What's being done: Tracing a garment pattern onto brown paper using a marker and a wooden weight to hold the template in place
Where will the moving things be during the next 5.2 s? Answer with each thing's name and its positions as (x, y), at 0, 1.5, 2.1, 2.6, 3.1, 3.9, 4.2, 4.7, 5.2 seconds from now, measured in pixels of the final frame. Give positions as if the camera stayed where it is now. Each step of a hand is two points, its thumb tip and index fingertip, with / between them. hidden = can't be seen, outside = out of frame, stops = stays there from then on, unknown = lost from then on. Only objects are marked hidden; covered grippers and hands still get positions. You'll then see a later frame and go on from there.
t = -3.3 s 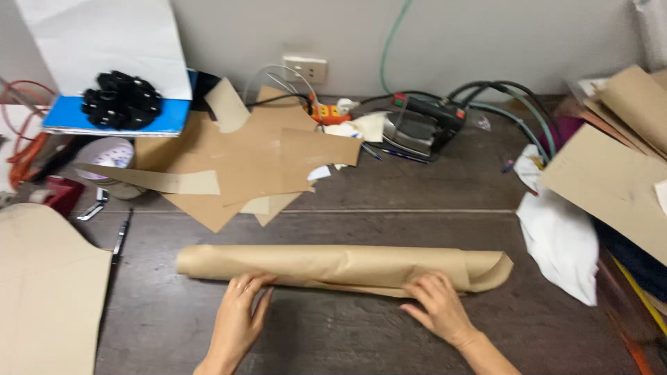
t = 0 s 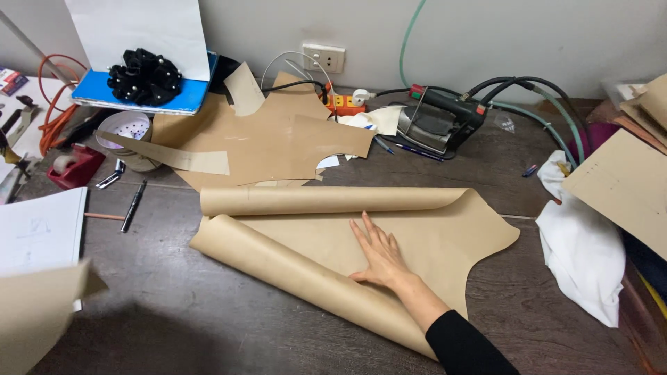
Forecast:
rolled sheet of brown paper: (349, 255) (353, 255) (341, 258) (341, 258) (341, 258) (342, 283) stops
beige sleeve pattern template: hidden (333, 300) (331, 277) (327, 269) stops
right hand: (352, 280)/(352, 222) (439, 214)/(415, 227) (388, 220)/(409, 219) (393, 218)/(402, 211) (432, 338)/(441, 338) outside outside outside outside

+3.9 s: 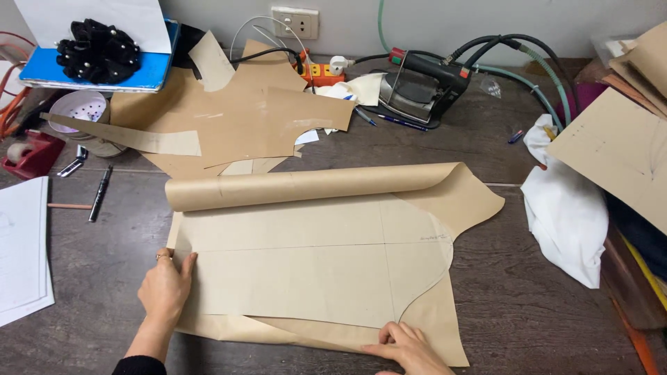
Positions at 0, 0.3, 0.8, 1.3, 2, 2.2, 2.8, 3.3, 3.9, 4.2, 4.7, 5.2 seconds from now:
rolled sheet of brown paper: (323, 260) (324, 262) (324, 262) (322, 263) (306, 274) (302, 267) (302, 267) (302, 267) (302, 267) (302, 267) (307, 251) (308, 257)
beige sleeve pattern template: (313, 247) (311, 249) (312, 250) (310, 246) (297, 261) (295, 265) (297, 270) (300, 265) stops
dark wooden block weight: (628, 279) (628, 279) (628, 279) (628, 279) (628, 279) (628, 279) (628, 279) (628, 279) (629, 268) (622, 267) (652, 316) (363, 265)
left hand: (192, 256)/(169, 258) (191, 255)/(170, 257) (193, 270)/(180, 254) (191, 252)/(175, 237) (176, 286)/(159, 263) (170, 296)/(154, 274) (177, 334)/(143, 273) (167, 284)/(159, 260) (196, 271)/(187, 276) (224, 296)/(227, 254) (263, 264)/(252, 197) (264, 264)/(248, 196)
right hand: (372, 374)/(359, 351) (362, 373)/(343, 355) (345, 371)/(337, 364) (348, 373)/(331, 369) (334, 370)/(318, 362) (358, 359)/(350, 331) (387, 262)/(387, 233) (502, 235)/(505, 220) (608, 273)/(636, 264) (605, 275)/(638, 272) (639, 351)/outside (378, 284)/(386, 257)

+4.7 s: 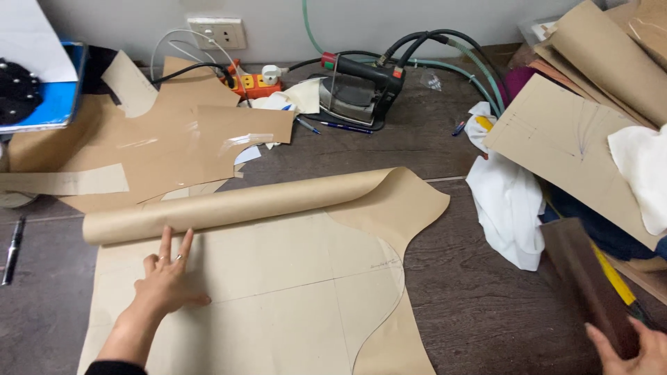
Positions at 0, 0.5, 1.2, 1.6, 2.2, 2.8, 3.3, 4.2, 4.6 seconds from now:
rolled sheet of brown paper: (255, 281) (255, 289) (256, 307) (256, 307) (256, 307) (256, 307) (256, 307) (282, 253) (284, 258)
beige sleeve pattern template: (248, 297) (248, 297) (248, 297) (253, 300) (253, 299) (246, 298) (249, 301) (214, 310) (168, 319)
dark wooden block weight: (594, 292) (316, 286) (294, 284) stops
left hand: (209, 302)/(189, 231) (211, 301)/(184, 231) outside/(139, 336) outside/(110, 374) outside (100, 373)/outside outside outside outside
right hand: (586, 327)/(623, 317) (332, 305)/(338, 276) (341, 247)/(338, 231) (364, 232)/(366, 221) (372, 240)/(376, 240) (368, 241)/(376, 238) (366, 242)/(378, 238) (242, 223)/(247, 212) (175, 254)/(181, 244)

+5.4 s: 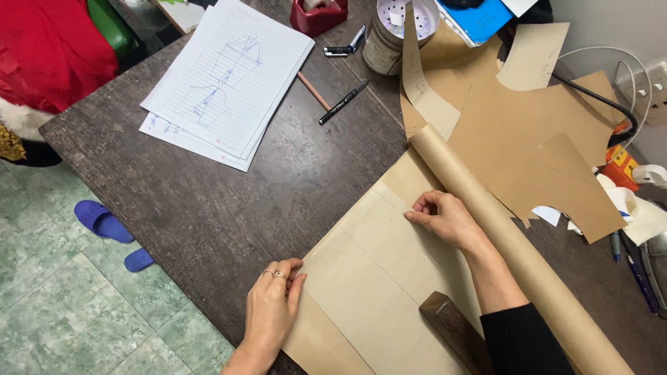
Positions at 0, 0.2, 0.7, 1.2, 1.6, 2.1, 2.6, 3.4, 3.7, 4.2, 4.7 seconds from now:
left hand: (303, 276)/(299, 266) (302, 277)/(301, 272) (299, 276)/(300, 270) (297, 276)/(298, 273) (294, 276)/(297, 274) (295, 275)/(294, 273) (295, 276)/(293, 274) (295, 275)/(291, 273) (296, 275)/(290, 273) (296, 275)/(291, 274) (336, 333)/(337, 299)

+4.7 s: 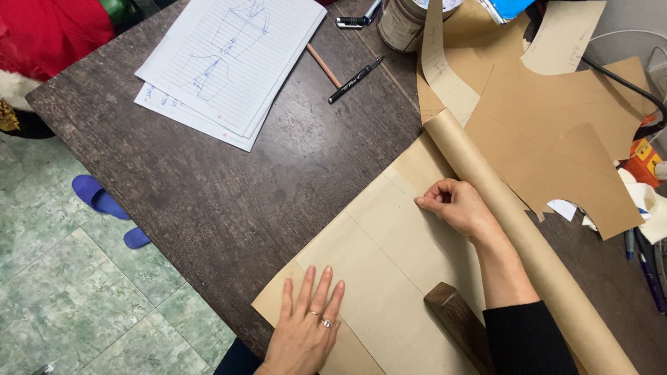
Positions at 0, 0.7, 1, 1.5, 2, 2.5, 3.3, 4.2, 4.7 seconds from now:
beige sleeve pattern template: (411, 288) (411, 286) (412, 285) (413, 285) (413, 285) (447, 312) (447, 312) (437, 300) (467, 318)
dark wooden block weight: (466, 333) (466, 333) (466, 333) (466, 333) (466, 333) (514, 366) (501, 349) stops
left hand: (341, 318)/(344, 284) (337, 322)/(346, 282) (337, 321)/(346, 281) (340, 321)/(347, 280) (344, 314)/(346, 280) (336, 280)/(342, 270) (360, 306)/(382, 243) (317, 281)/(330, 263) (319, 279)/(325, 264)
right hand: (416, 201)/(430, 206) (410, 194)/(423, 200) (406, 188)/(419, 193) (407, 187)/(420, 194) (408, 187)/(419, 194) (469, 320)/(482, 300) outside outside (490, 361)/(514, 340)

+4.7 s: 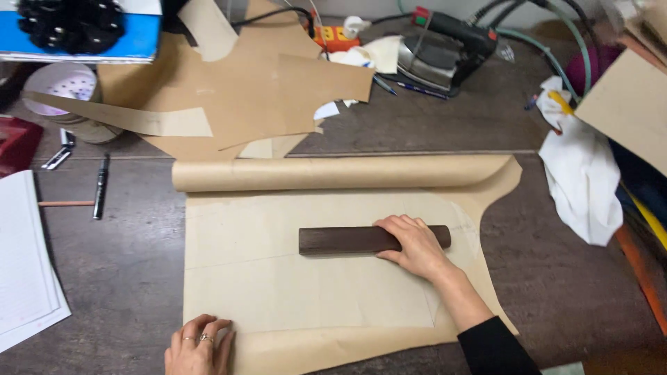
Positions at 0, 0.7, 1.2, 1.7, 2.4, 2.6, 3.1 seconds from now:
rolled sheet of brown paper: (344, 250) (343, 216) (335, 229) stops
beige sleeve pattern template: (331, 253) (331, 253) (331, 253) (333, 251) (338, 261) (338, 266) (322, 265)
dark wooden block weight: (373, 240) (392, 138) stops
left hand: (232, 337)/(227, 323) (234, 337)/(229, 324) (239, 351)/(229, 322) (238, 360)/(232, 330) (232, 372)/(225, 340) outside/(223, 347) (233, 370)/(230, 345)
right hand: (377, 254)/(376, 226) (391, 153)/(395, 128) (443, 268)/(456, 266) (436, 299)/(446, 298) (438, 305)/(447, 325) (439, 316)/(450, 330) (436, 314)/(444, 330)

